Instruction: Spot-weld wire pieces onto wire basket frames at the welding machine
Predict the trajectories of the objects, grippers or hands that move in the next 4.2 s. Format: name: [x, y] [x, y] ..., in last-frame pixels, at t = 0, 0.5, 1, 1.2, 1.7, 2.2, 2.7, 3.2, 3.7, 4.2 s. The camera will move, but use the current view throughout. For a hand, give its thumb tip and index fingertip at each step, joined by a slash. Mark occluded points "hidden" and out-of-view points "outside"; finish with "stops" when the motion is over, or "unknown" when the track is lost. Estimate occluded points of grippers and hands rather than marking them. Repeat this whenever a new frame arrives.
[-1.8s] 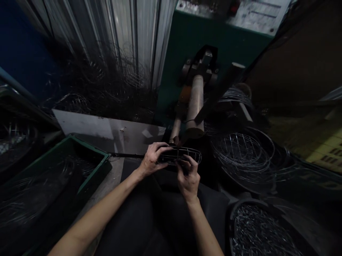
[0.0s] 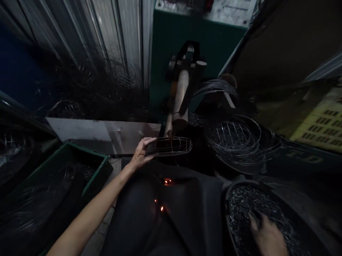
round wire basket frame: [169, 146] [178, 180] [178, 177] [179, 176] [177, 168] [178, 161] [178, 156] [179, 154] stops
short wire piece: hidden hidden hidden [209, 217] [193, 186] [177, 154] [177, 151] [177, 149] [178, 148] [177, 146]
left hand: [157, 154]/[155, 138] [165, 176]/[164, 159] [166, 173]/[164, 155] [167, 169]/[165, 154] [167, 169]/[173, 154] [166, 165]/[170, 150] [167, 163]/[169, 148] [167, 161]/[171, 147] [168, 161]/[171, 145] [168, 158]/[171, 144]
right hand: [242, 204]/[242, 197] [253, 228]/[253, 229] [236, 221]/[235, 212] [209, 211]/[206, 207] [176, 173]/[175, 162] [181, 166]/[172, 163] [181, 162]/[175, 157] [183, 162]/[175, 155] [183, 161]/[175, 155] [182, 159]/[174, 152]

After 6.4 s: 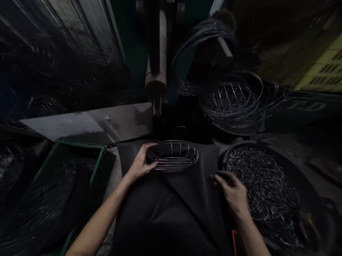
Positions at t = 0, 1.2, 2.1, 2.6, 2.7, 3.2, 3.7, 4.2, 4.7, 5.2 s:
round wire basket frame: [173, 156] [177, 142] [175, 128] [169, 126] [163, 127] [170, 146] [178, 157] [180, 155] [179, 144] [178, 135]
short wire piece: hidden [175, 136] [173, 124] hidden hidden hidden hidden hidden hidden hidden
short wire piece: hidden hidden hidden hidden hidden hidden hidden hidden [178, 139] [176, 132]
left hand: [158, 162]/[156, 145] [165, 147]/[166, 133] [164, 137]/[164, 123] [158, 136]/[157, 121] [154, 136]/[149, 119] [152, 151]/[154, 135] [163, 160]/[166, 144] [169, 157]/[172, 142] [169, 150]/[171, 135] [167, 144]/[167, 129]

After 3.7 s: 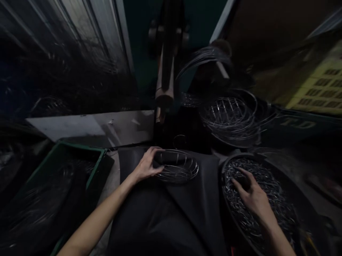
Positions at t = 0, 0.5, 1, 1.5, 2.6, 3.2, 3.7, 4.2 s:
round wire basket frame: [176, 166] [177, 164] [177, 153] [176, 143] [173, 135] [159, 136] [165, 154] [167, 168]
short wire piece: hidden hidden [176, 147] [174, 140] [172, 131] hidden hidden hidden
left hand: [160, 168]/[164, 152] [166, 166]/[170, 150] [167, 158]/[169, 143] [165, 152]/[166, 138] [164, 142]/[165, 128] [149, 143]/[143, 123] [149, 155]/[145, 141] [147, 161]/[143, 152]
right hand: [235, 182]/[234, 174] [181, 169]/[176, 157] [182, 155]/[174, 154] [180, 150]/[173, 148] [178, 141]/[170, 140] [174, 148]/[165, 142] [235, 192]/[234, 193] [226, 186]/[229, 184]

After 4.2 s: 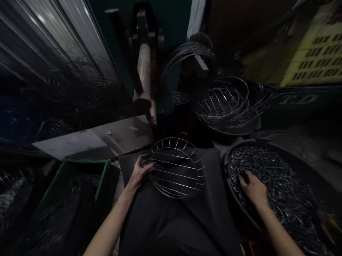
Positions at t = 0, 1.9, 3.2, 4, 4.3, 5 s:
round wire basket frame: [175, 168] [167, 156] [178, 154] [178, 147] [176, 146] [175, 140]
short wire piece: hidden [232, 187] [178, 150] [174, 144] [174, 142] [173, 136]
left hand: [154, 164]/[149, 156] [155, 156]/[148, 144] [172, 162]/[172, 146] [169, 156]/[166, 142] [167, 154]/[166, 140] [168, 149]/[166, 135]
right hand: [242, 178]/[244, 175] [244, 183]/[241, 175] [181, 159]/[176, 156] [180, 153]/[173, 152] [179, 151]/[173, 150] [182, 145]/[174, 146]

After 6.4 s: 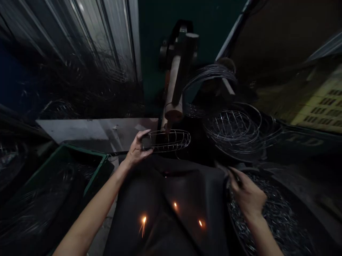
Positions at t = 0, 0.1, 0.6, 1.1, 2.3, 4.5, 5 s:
round wire basket frame: [166, 141] [164, 144] [164, 157] [166, 156] [177, 152] [160, 159] [166, 154]
left hand: [151, 150]/[147, 132] [152, 152]/[148, 135] [149, 161]/[150, 147] [153, 158]/[152, 142] [164, 159]/[167, 143] [145, 164]/[143, 145] [154, 158]/[154, 142]
right hand: [223, 173]/[223, 163] [239, 188]/[241, 183] [239, 205]/[240, 205] unknown

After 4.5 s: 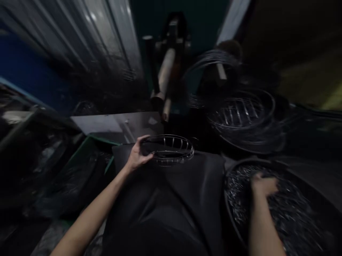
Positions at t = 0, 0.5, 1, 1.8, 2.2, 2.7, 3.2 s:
round wire basket frame: [167, 149] [174, 145] [179, 149] [179, 146] [182, 148] [182, 142] [183, 138]
short wire piece: hidden hidden [179, 144] [180, 141] [180, 141] [179, 138] [180, 135]
left hand: [154, 153]/[151, 136] [163, 149]/[163, 134] [168, 154]/[170, 137] [171, 152]/[172, 136] [170, 153]/[171, 137] [173, 150]/[172, 135] [175, 146]/[174, 132]

